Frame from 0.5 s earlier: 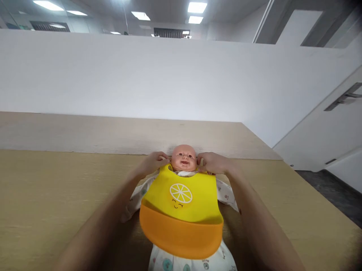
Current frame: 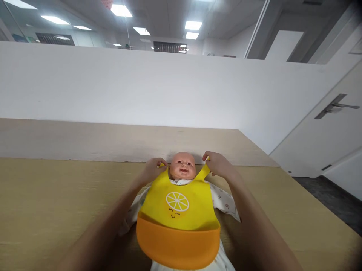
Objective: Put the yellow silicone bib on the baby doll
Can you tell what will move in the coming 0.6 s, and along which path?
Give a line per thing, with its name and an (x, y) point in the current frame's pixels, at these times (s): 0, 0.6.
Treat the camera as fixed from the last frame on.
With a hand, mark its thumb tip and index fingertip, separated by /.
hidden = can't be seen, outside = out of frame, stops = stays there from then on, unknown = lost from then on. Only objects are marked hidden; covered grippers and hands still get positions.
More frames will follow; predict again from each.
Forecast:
left hand: (167, 167)/(167, 168) (167, 202)/(167, 191)

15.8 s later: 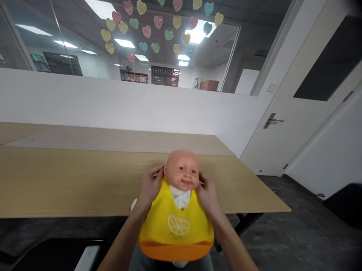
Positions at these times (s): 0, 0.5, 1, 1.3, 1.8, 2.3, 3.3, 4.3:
yellow silicone bib with orange pocket: (178, 226) outside outside outside outside outside outside outside
baby doll in white onesie: (183, 175) outside outside outside outside outside stops
left hand: (167, 170)/(169, 171) (174, 246)/(178, 248) (180, 255)/(176, 258) (184, 259)/(180, 261) outside outside outside outside

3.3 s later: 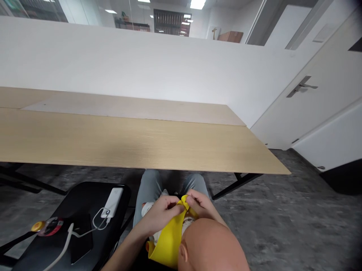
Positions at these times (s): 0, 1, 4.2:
yellow silicone bib with orange pocket: (170, 238) (170, 238) (182, 232)
baby doll in white onesie: (212, 249) (213, 249) (194, 204)
left hand: (183, 207)/(180, 215) (179, 208)/(180, 213) (176, 206)/(170, 213)

